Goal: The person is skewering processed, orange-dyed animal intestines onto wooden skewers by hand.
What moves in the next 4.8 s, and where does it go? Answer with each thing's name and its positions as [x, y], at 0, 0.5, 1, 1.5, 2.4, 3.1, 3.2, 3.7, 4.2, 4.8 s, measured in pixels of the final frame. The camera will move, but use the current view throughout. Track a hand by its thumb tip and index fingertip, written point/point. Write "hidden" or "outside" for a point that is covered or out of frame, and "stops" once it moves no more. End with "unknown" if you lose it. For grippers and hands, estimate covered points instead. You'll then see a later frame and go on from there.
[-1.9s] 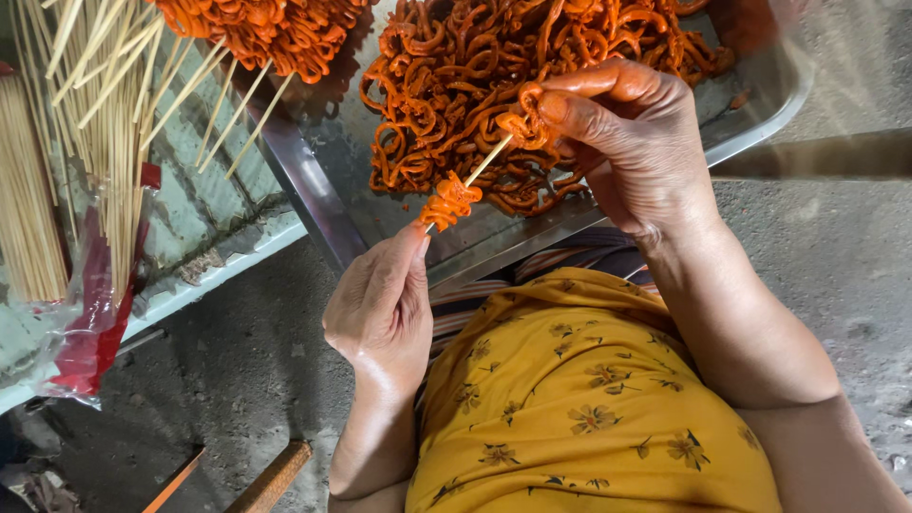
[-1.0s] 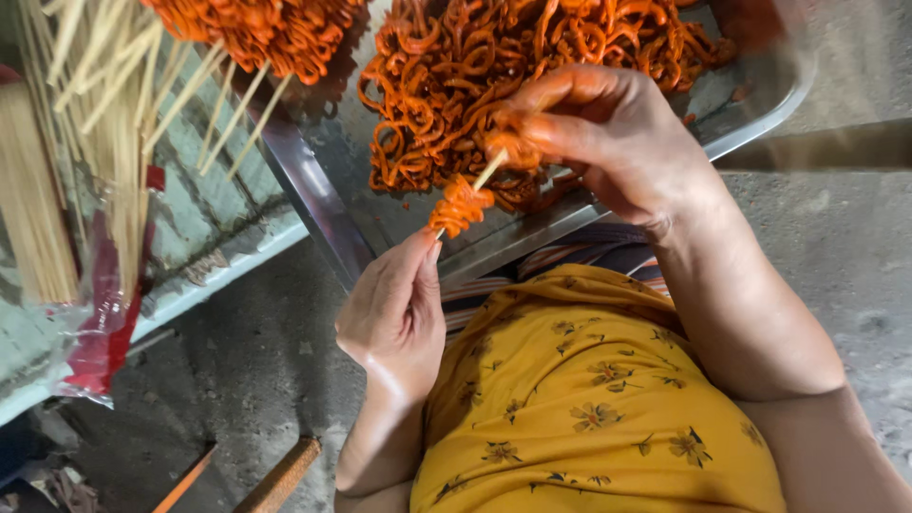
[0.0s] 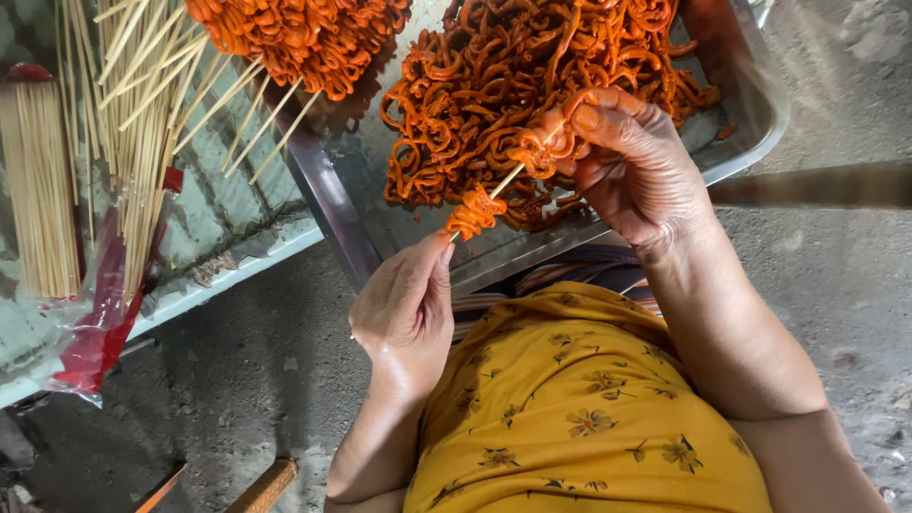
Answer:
orange intestine strand: [547, 143] [534, 147] [530, 142] [535, 146] [534, 141] [528, 145] [530, 143] [528, 141] [535, 144] [522, 143]
right hand: [594, 115]/[584, 102] [585, 120]/[581, 100] [585, 114]/[574, 102] [579, 117]/[569, 104] [578, 127]/[571, 100] [580, 115]/[567, 93] [578, 122]/[567, 97] [574, 131]/[568, 105] [573, 121]/[574, 103] [575, 133]/[550, 108]

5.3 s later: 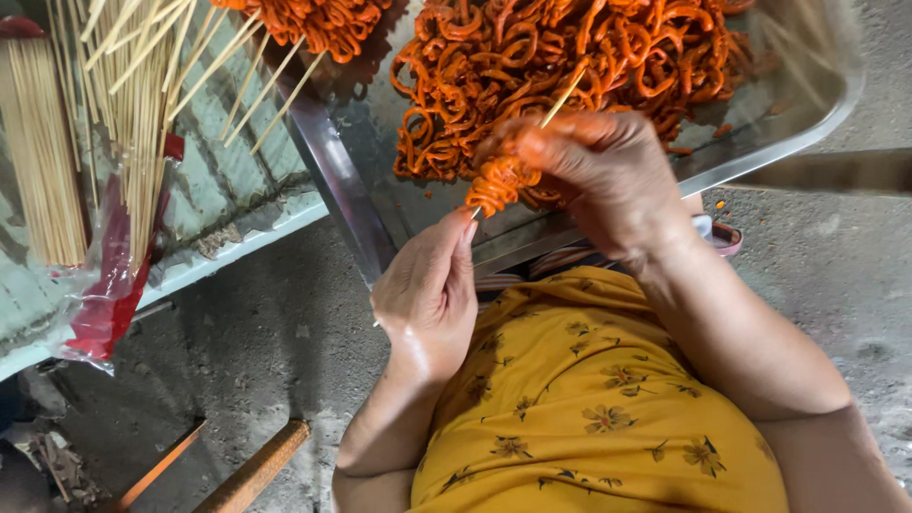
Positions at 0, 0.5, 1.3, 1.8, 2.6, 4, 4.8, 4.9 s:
wooden skewer with threaded intestines: [497, 185] [491, 179] [490, 185] [489, 186] [482, 182] [406, 157] [406, 143] [412, 145]
orange intestine strand: [520, 157] [513, 149] [530, 137] [504, 169] [493, 160] hidden hidden hidden
left hand: [474, 226]/[461, 213] [463, 225]/[449, 205] [465, 230]/[457, 214] [465, 230]/[458, 212] [456, 231]/[451, 213] [396, 208]/[385, 195] [397, 196]/[387, 184] [402, 195]/[392, 182]
right hand: [540, 137]/[525, 125] [518, 154]/[511, 116] [514, 173]/[494, 113] [530, 142]/[511, 127] [502, 172]/[492, 131] [566, 98]/[527, 75] [648, 123]/[649, 107] [645, 125]/[651, 106]

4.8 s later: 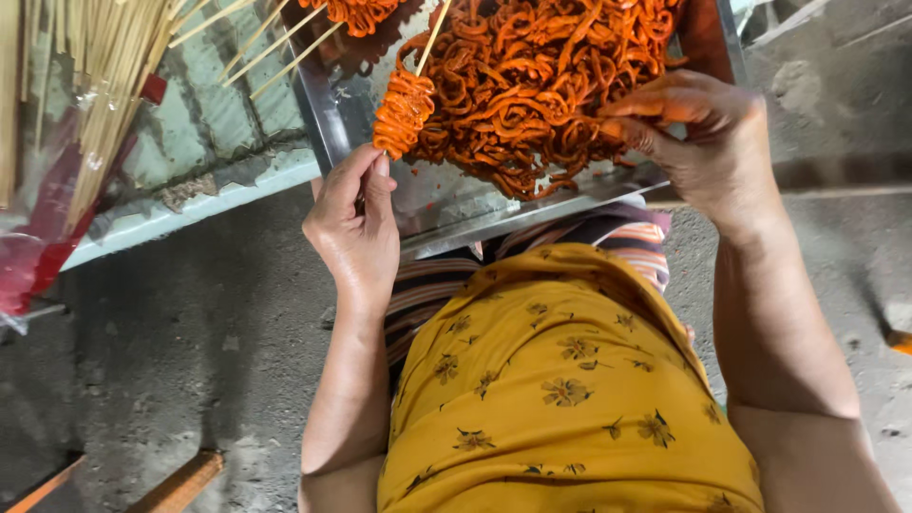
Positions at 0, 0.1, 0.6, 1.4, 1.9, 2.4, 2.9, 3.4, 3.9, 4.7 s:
wooden skewer with threaded intestines: [403, 113] [408, 115] [440, 156] [449, 168] [479, 191] [493, 196] [487, 195] [499, 199] [489, 196] [478, 191]
short orange intestine strand: hidden hidden hidden [596, 137] [593, 130] [588, 119] [585, 121] [575, 121] [574, 103] [562, 99]
left hand: [386, 164]/[378, 149] [390, 163]/[383, 149] [414, 204]/[407, 185] [421, 210]/[415, 193] [444, 229]/[439, 214] [456, 231]/[453, 213] [448, 233]/[445, 214] [464, 238]/[461, 219] [451, 234]/[447, 215] [441, 227]/[435, 210]
right hand: [618, 127]/[621, 113] [617, 127]/[623, 112] [622, 101]/[614, 84] [610, 157]/[605, 134] [627, 120]/[608, 103] [622, 99]/[605, 84] [612, 110]/[605, 92] [595, 114]/[592, 96] [601, 87]/[581, 78] [597, 100]/[584, 81]

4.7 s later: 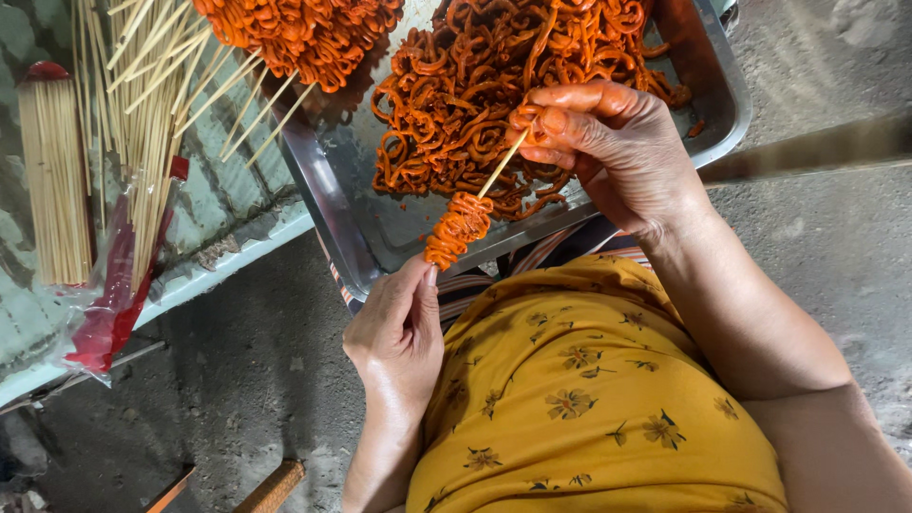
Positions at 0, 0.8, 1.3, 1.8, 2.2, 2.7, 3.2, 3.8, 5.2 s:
wooden skewer with threaded intestines: [460, 228] [458, 226] [465, 215] [456, 199] [389, 181] [389, 179] [388, 179] [393, 179] [392, 186]
short orange intestine strand: [529, 123] [519, 127] [498, 164] [469, 175] [395, 152] [393, 148] [393, 149] [398, 148] hidden
long orange intestine strand: hidden hidden hidden hidden hidden hidden hidden [559, 121] [503, 99]
left hand: [431, 268]/[421, 255] [430, 266]/[421, 255] [434, 260]/[427, 245] [428, 249]/[424, 237] [381, 237]/[369, 222] stops
right hand: [564, 118]/[549, 99] [561, 139]/[551, 78] [533, 145]/[517, 139] [594, 103]/[572, 81] [599, 110]/[591, 89] [517, 143]/[523, 136] [495, 166]/[492, 151] [579, 107]/[577, 91] [531, 82]/[522, 59]

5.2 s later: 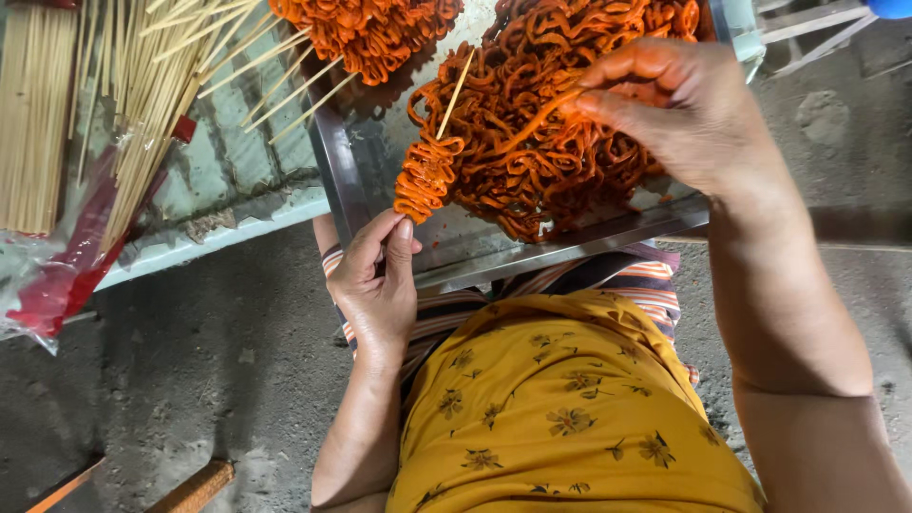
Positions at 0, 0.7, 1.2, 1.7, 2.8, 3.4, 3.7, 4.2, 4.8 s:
wooden skewer with threaded intestines: [428, 174] [428, 173] [420, 172] [420, 174] [424, 176] [445, 187] [460, 190] [463, 184] [468, 186]
long orange intestine strand: [549, 114] [693, 14] [648, 73] [615, 80] [598, 60] [598, 60] [598, 60] hidden hidden
left hand: [409, 223]/[402, 209] [410, 223]/[406, 212] [405, 222]/[402, 210] [405, 225]/[396, 212] [405, 225]/[399, 211] [423, 232]/[417, 219] [433, 233]/[426, 219] [433, 229]/[428, 214] [440, 224]/[432, 212]
right hand: [583, 102]/[577, 81] outside [656, 20]/[653, 3] [661, 72]/[677, 57] [564, 222]/[515, 180] [642, 181]/[579, 135] [636, 142]/[595, 112] [646, 126]/[603, 89] [656, 122]/[593, 80]

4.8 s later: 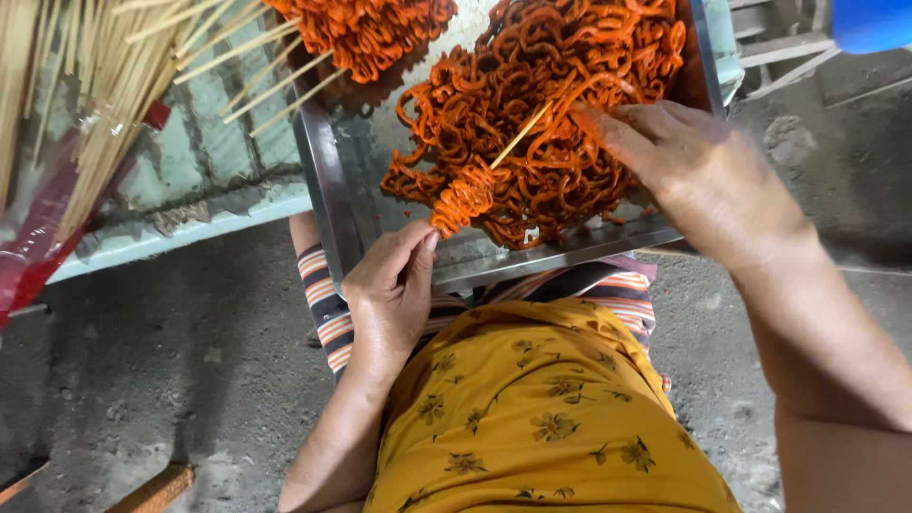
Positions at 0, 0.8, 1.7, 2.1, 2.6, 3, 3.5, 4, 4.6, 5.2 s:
wooden skewer with threaded intestines: [465, 200] [474, 205] [482, 221] [478, 222] [474, 221] [474, 222] [473, 220] [475, 224] [472, 226] [464, 213]
thin orange intestine strand: hidden [620, 114] [575, 151] [575, 151] [574, 148] [574, 139] [571, 148] [574, 151] [564, 152] [542, 140]
left hand: [435, 234]/[427, 222] [440, 242]/[434, 232] [448, 258]/[441, 247] [443, 258]/[437, 248] [440, 257]/[433, 246] [441, 258]/[433, 246] [436, 254]/[431, 242] [441, 260]/[435, 246] [439, 265]/[435, 246] [430, 255]/[424, 237]
right hand: [650, 152]/[593, 108] [635, 138]/[623, 114] [593, 131]/[587, 110] [590, 131]/[580, 113] [590, 128]/[583, 113] [596, 123]/[591, 106] [591, 131]/[584, 114] [592, 130]/[589, 113] [582, 143]/[585, 124] [552, 184]/[554, 134]

